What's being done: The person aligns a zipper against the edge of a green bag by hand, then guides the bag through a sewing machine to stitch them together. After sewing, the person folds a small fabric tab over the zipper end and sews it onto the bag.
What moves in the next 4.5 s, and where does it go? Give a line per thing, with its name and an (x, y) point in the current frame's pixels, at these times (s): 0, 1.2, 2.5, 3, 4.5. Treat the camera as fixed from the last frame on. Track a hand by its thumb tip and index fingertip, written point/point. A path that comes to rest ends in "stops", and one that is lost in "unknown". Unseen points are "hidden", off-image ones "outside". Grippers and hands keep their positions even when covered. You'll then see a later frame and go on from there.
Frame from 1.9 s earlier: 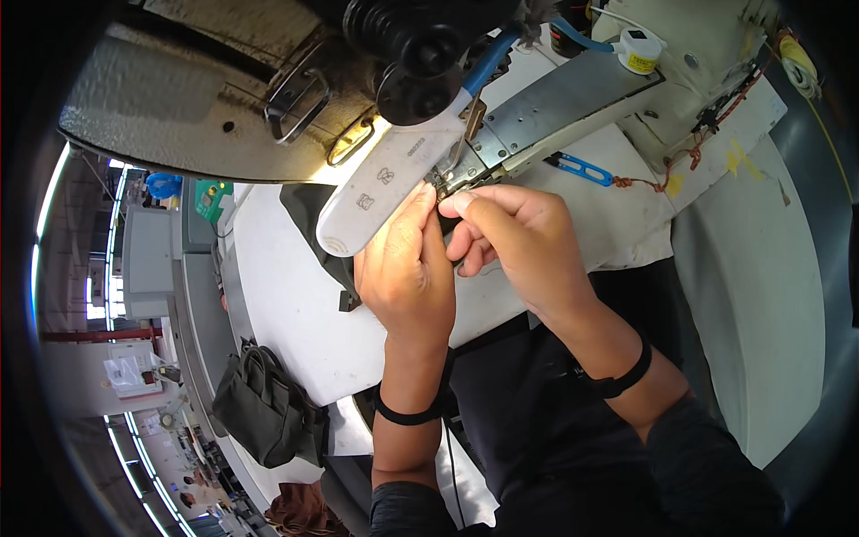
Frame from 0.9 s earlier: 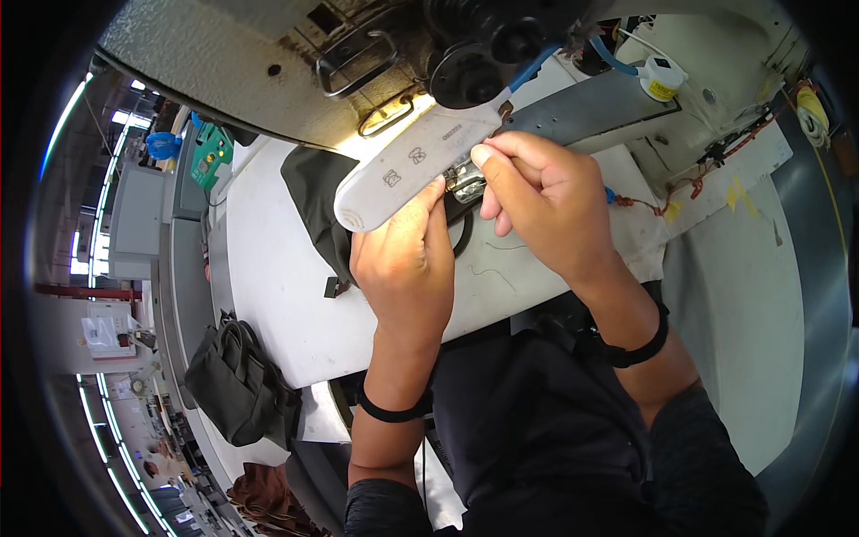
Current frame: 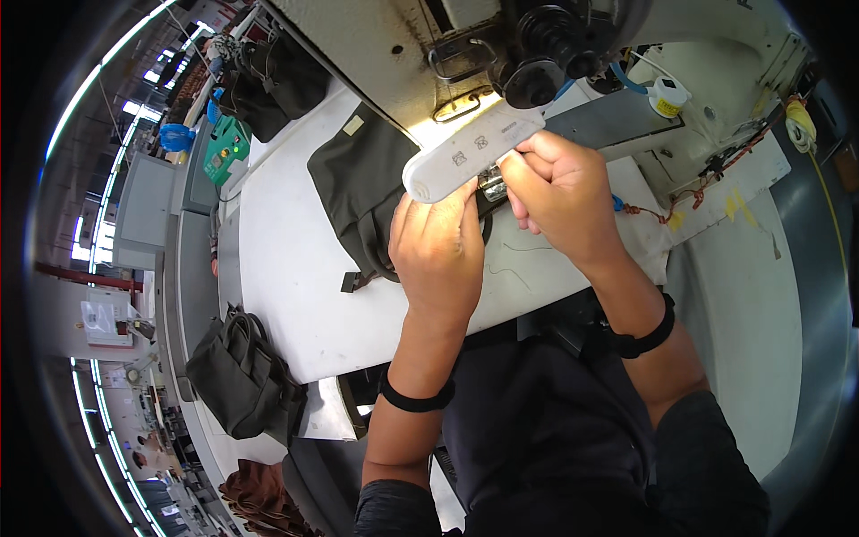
olive green zippered handbag: (373, 195) (406, 223) (459, 308) (452, 305) (442, 283)
left hand: (463, 191)/(468, 180) (445, 165)/(454, 146) (456, 177)/(465, 176) (470, 180)/(471, 175) (454, 141)/(456, 136)
right hand: (500, 154)/(494, 164) (503, 143)/(501, 166) (505, 256)/(493, 252) (508, 251)/(500, 259) (508, 212)/(540, 247)

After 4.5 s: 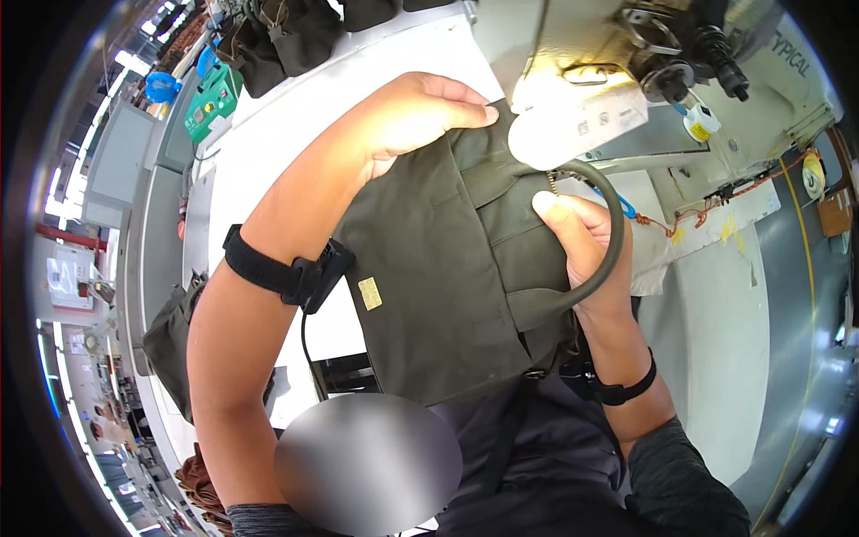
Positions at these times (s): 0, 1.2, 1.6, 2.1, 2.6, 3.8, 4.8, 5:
olive green zippered handbag: (454, 268) (457, 275) (457, 276) (454, 265) (449, 256) (449, 262) (464, 288) (442, 315)
left hand: (489, 119)/(486, 115) (474, 161)/(477, 152) (472, 151)/(474, 146) (486, 128)/(492, 119) (471, 87)/(480, 99) (484, 111)/(469, 110) (517, 321)/(533, 319) (538, 309)/(548, 306)
right hand: (538, 203)/(564, 244) (559, 223)/(548, 235) (557, 226)/(548, 235) (558, 221)/(545, 235) (554, 219)/(541, 232) (538, 192)/(556, 235) (557, 299)/(541, 314) (577, 331)/(578, 318)

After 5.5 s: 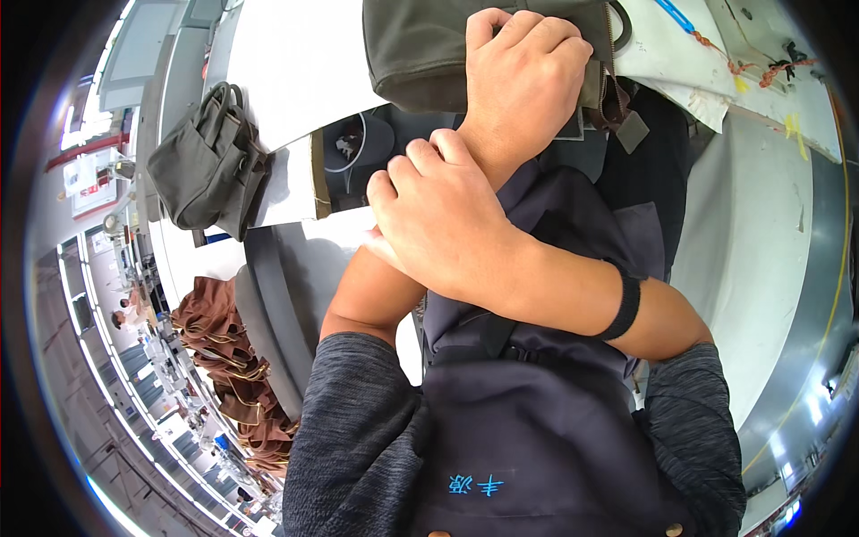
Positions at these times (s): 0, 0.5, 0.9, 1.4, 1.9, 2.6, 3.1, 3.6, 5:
olive green zippered handbag: (463, 34) (460, 44) (460, 43) (464, 37) (459, 42) (464, 43) (471, 34) (484, 11) outside
left hand: (574, 50)/(582, 49) (584, 55)/(589, 46) (582, 50)/(587, 43) (580, 50)/(584, 45) (578, 42)/(583, 39) (581, 40)/(584, 37) (570, 41)/(571, 30) (568, 39)/(565, 27) (559, 29)/(573, 15)
right hand: (381, 221)/(397, 198) (398, 204)/(423, 200) (405, 200)/(420, 188) (434, 212)/(415, 177) (461, 254)/(469, 236) (478, 234)/(492, 231) (482, 229)/(497, 217) (478, 242)/(503, 211) (482, 523)/(509, 442)

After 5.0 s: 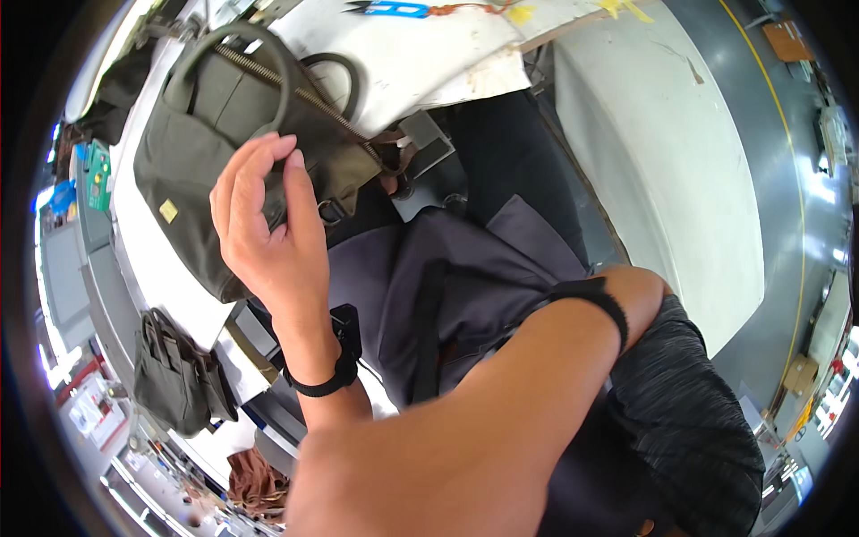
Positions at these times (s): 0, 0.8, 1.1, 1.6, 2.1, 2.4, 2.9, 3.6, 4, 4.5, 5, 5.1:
olive green zippered handbag: (235, 154) (223, 194) (216, 187) (208, 185) (217, 168) (193, 167) (229, 161) (218, 159) (215, 160) (209, 149) (199, 145) (198, 139)
left hand: (297, 159)/(294, 141) (292, 198)/(276, 196) (296, 205)/(292, 200) (301, 211)/(295, 205) (308, 218)/(298, 203) (299, 204)/(305, 126) (189, 243)/(147, 245) (340, 216)/(266, 130) (333, 214)/(266, 136) (321, 173)/(249, 107) (310, 152)/(238, 91) (304, 145)/(235, 88)
right hand: outside (282, 145)/(323, 167) (294, 149)/(325, 188) (296, 170)/(319, 207) (311, 160)/(336, 200) (308, 160)/(333, 201) (318, 170)/(351, 195) (323, 184)/(357, 223) (325, 194)/(349, 232) (307, 149)/(344, 190) (294, 128)/(328, 163) (290, 121)/(323, 157)

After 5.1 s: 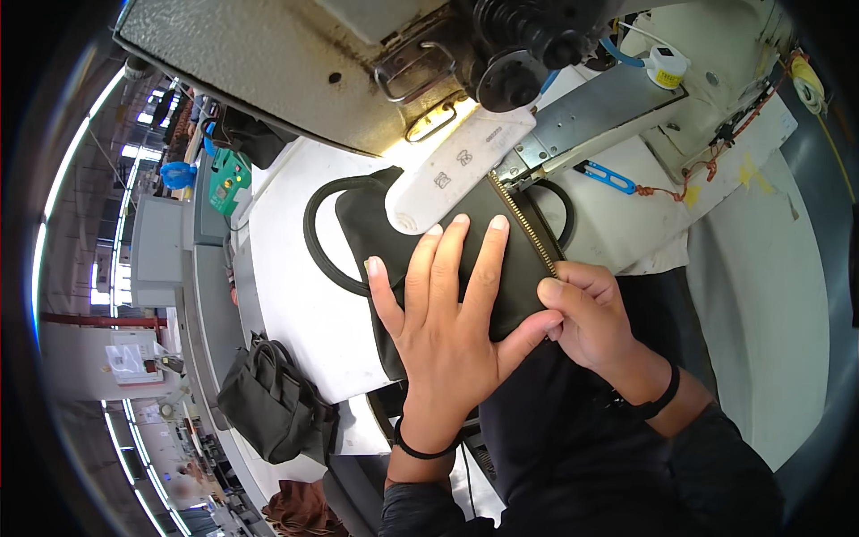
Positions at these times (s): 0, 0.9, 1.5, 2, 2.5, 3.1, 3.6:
olive green zippered handbag: (443, 262) (421, 237) (409, 215) (409, 212) (404, 234) (391, 218) (387, 211)
left hand: (560, 314)/(491, 230) (527, 260)/(493, 204) (509, 235)/(483, 195) (480, 230)/(482, 203) (474, 239)/(483, 217) (470, 221)/(472, 203) (463, 203)/(464, 186)
right hand: (542, 283)/(561, 319) (512, 228)/(533, 266) (504, 188)/(503, 215) (508, 204)/(502, 218) (504, 214)/(499, 230) (499, 194)/(490, 213) (505, 186)/(491, 206)

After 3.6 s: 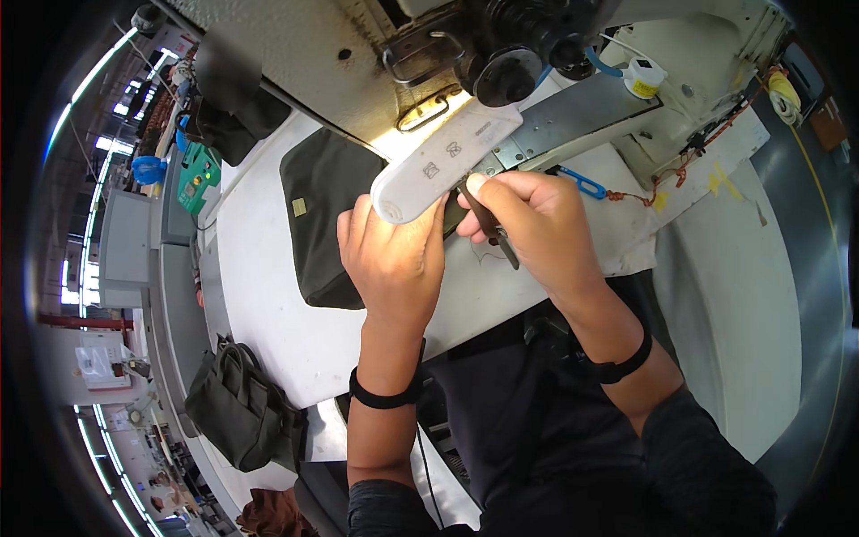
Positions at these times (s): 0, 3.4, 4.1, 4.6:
olive green zippered handbag: (360, 208) (400, 220) (392, 217) (430, 266)
left hand: (435, 202)/(437, 184) (412, 189)/(412, 173) (411, 223)/(400, 209) (446, 238)/(437, 213)

